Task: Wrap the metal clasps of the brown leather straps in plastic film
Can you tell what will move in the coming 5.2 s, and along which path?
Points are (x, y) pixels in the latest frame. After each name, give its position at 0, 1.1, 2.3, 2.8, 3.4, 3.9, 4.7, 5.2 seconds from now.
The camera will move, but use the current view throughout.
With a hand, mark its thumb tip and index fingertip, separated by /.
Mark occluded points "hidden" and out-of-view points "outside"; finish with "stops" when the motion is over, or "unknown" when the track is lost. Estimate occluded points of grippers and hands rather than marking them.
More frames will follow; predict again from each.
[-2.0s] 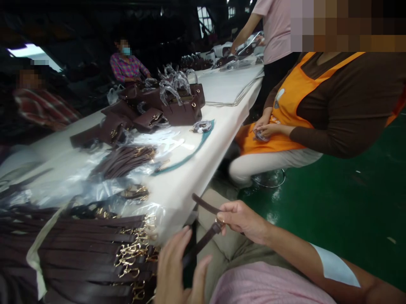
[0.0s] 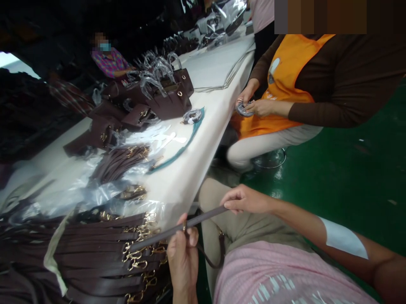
brown leather strap with gold buckle and clasps: (193, 222) (224, 201) (219, 209) (216, 212) (220, 215) (220, 231) (228, 242) (217, 245)
left hand: (179, 229)/(183, 214) (221, 212)/(219, 201) (217, 213)/(217, 207) (215, 214)/(213, 207) (217, 220)/(215, 209) (219, 227)/(215, 212) (217, 233)/(219, 222) (218, 248)/(216, 237)
right hand: (223, 205)/(220, 208) (220, 191)/(219, 200) (222, 193)/(218, 202) (216, 212)/(214, 214) (220, 216)/(221, 221) (233, 240)/(218, 238) (229, 234)/(223, 234) (220, 251)/(207, 244)

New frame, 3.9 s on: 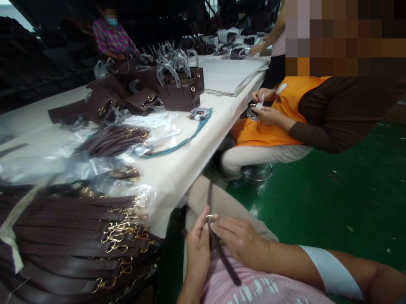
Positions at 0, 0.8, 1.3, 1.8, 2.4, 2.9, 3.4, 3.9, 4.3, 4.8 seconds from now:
brown leather strap with gold buckle and clasps: (212, 225) (217, 237) (205, 240) (210, 249) (205, 248) (216, 237) (215, 240) (213, 231) stops
left hand: (211, 220)/(208, 207) (208, 226)/(210, 218) (206, 242)/(204, 232) (199, 233)/(201, 234) (187, 251)/(190, 245) (203, 249)/(206, 242) (204, 247)/(205, 235) (200, 241)/(201, 231) (208, 242)/(208, 233) (214, 235)/(212, 233)
right hand: (224, 234)/(210, 230) (220, 229)/(212, 229) (208, 245)/(195, 236) (199, 255)/(193, 255) (211, 249)/(211, 248) (239, 231)/(225, 222) (230, 245)/(213, 233) (233, 234)/(217, 223) (220, 234)/(217, 232) (218, 231)/(223, 230)

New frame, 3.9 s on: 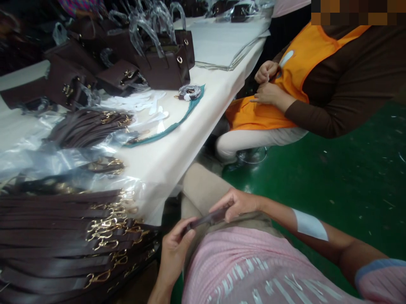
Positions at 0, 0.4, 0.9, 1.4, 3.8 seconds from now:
brown leather strap with gold buckle and clasps: (207, 220) (204, 224) (206, 223) (200, 215) (229, 194)
left hand: (194, 230)/(194, 220) (202, 230)/(201, 222) (208, 224)/(206, 221) (205, 219)/(202, 217) (101, 134)/(96, 132)
right hand: (227, 223)/(210, 212) (213, 222)/(211, 220) (212, 220)/(217, 218) (209, 208)/(215, 208) (223, 163)/(217, 172)

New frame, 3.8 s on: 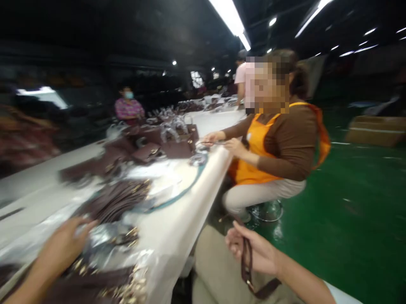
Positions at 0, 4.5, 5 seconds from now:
brown leather strap with gold buckle and clasps: (247, 266) (228, 249) (286, 232)
clear plastic film strip: (86, 228) (6, 232) (153, 190)
right hand: (233, 225)/(229, 237) (228, 292)/(219, 289) (275, 234)/(273, 243)

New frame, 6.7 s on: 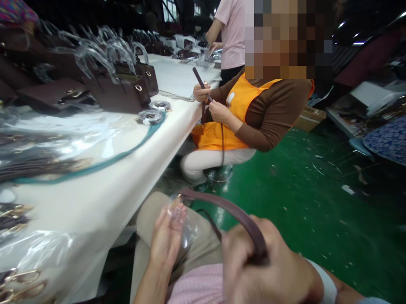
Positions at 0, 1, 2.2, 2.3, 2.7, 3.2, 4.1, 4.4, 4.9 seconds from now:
brown leather strap with gold buckle and clasps: (220, 204) (212, 201) (214, 190) (211, 198) (215, 208) (214, 209) (218, 204) (208, 200) (204, 210)
clear plastic film strip: (181, 226) (197, 208) (188, 195) (187, 195) (185, 194) (186, 195) stops
left hand: (174, 207)/(173, 205) (197, 203)/(202, 204) (188, 190)/(189, 193) (187, 191)/(188, 193) (184, 191)/(185, 193) stops

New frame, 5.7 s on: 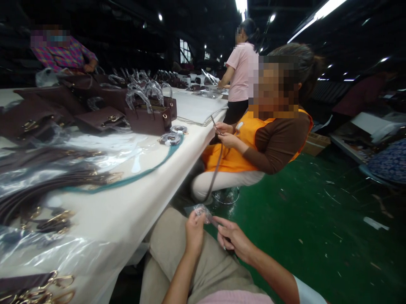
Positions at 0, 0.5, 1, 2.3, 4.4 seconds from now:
brown leather strap with gold buckle and clasps: (218, 225) (217, 225) (216, 225) hidden (229, 239)
left hand: (205, 212)/(204, 209) (204, 214)/(203, 210) (211, 220)/(209, 213) unknown
right hand: (217, 224)/(213, 218) (215, 224)/(215, 217) (212, 217)/(209, 218) unknown

